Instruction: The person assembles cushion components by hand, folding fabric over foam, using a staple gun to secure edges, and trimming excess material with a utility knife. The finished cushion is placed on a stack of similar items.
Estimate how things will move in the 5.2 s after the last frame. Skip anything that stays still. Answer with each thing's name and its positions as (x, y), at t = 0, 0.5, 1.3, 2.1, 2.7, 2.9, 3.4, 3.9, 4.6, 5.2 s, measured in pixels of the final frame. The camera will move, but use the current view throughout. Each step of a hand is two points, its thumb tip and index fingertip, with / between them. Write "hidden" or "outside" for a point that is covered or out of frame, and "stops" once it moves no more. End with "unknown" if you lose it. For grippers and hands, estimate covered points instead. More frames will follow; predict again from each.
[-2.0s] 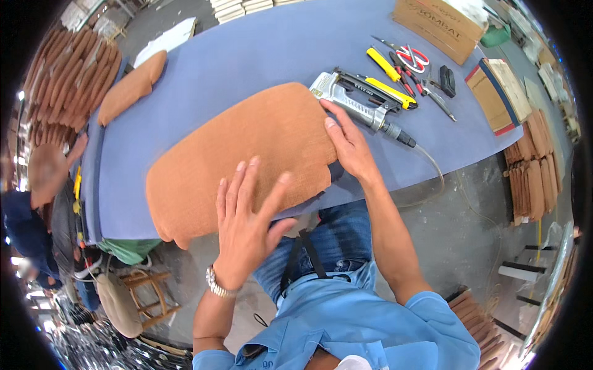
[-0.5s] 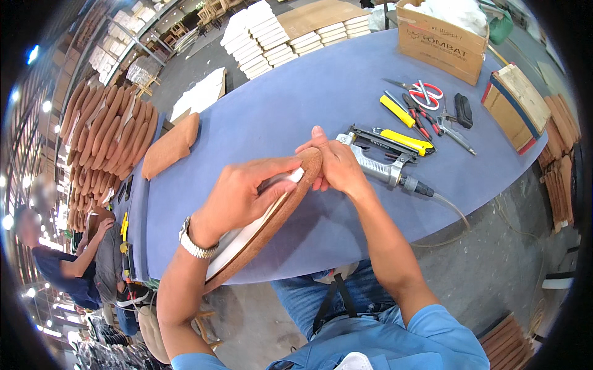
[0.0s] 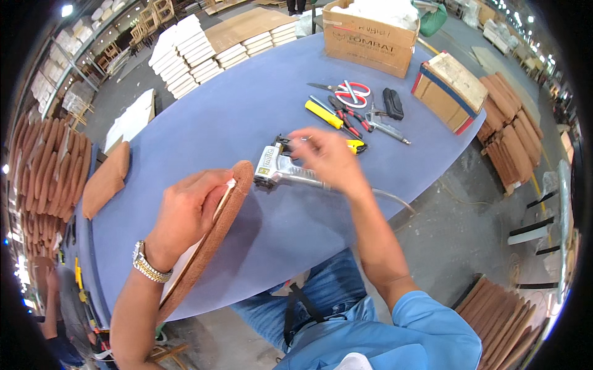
brown fabric-covered cushion panel: (206, 240) (198, 244) (200, 246) (197, 253) (204, 258) (205, 259) (207, 259) (201, 254) stops
yellow and black utility knife: (353, 146) (339, 142) (324, 196) (268, 238) (268, 246) (265, 247) (260, 245) (253, 242) (253, 246) (259, 239)
left hand: (221, 189)/(229, 176) (211, 185)/(215, 171) (216, 185)/(224, 170) (202, 201)/(216, 181) (207, 202)/(222, 182) (209, 203)/(223, 183) (210, 201)/(228, 179) (208, 191)/(224, 173) (218, 190)/(229, 170) (216, 187)/(228, 170)
right hand: (293, 144)/(291, 141) (334, 142)/(339, 135) (345, 172)/(297, 159) (238, 227)/(260, 191) (242, 233)/(263, 199) (243, 231)/(263, 202) (240, 229)/(260, 203) (233, 225)/(250, 199) (232, 229)/(251, 205) (241, 221)/(260, 198)

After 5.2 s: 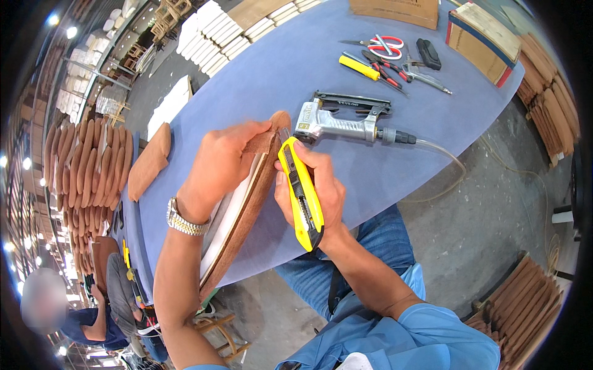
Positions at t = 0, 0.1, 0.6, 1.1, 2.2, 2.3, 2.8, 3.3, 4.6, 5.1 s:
brown fabric-covered cushion panel: (241, 209) (241, 208) (243, 209) (243, 211) (255, 211) (254, 210) (236, 216) (274, 234) (283, 234) (284, 238)
yellow and black utility knife: (300, 191) (300, 191) (296, 193) (300, 192) (395, 121) (383, 81) (357, 76) stops
left hand: (254, 143)/(264, 125) (254, 145)/(266, 124) (253, 149)/(264, 128) (260, 147)/(270, 127) (276, 140)/(276, 130) (277, 138)/(277, 130) (258, 147)/(253, 126) (332, 208)/(319, 200) (333, 184)/(331, 159) (338, 177)/(333, 165)
right hand: (280, 174)/(297, 147) (278, 174)/(295, 147) (277, 174)/(295, 148) (279, 172)/(298, 149) (365, 107)/(376, 87) (376, 87)/(387, 74) (275, 152)/(265, 124) (355, 187)/(347, 175) (337, 162)/(336, 157) (343, 169)/(343, 161)

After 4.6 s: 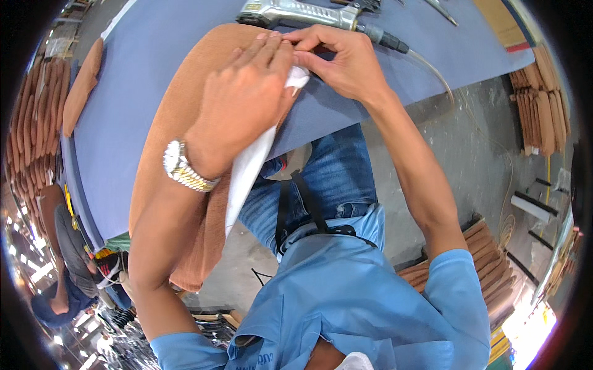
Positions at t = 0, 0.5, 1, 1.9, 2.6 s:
brown fabric-covered cushion panel: (211, 148) (211, 154) (205, 154) (208, 136) (221, 150)
left hand: (285, 81)/(286, 48) (293, 71)/(288, 54) (281, 59)/(273, 56) (281, 64)/(292, 56) (280, 89)/(275, 65)
right hand: (295, 55)/(293, 49) (302, 63)/(304, 53) (301, 56)/(304, 49) (300, 66)/(304, 59) (331, 56)/(329, 38)

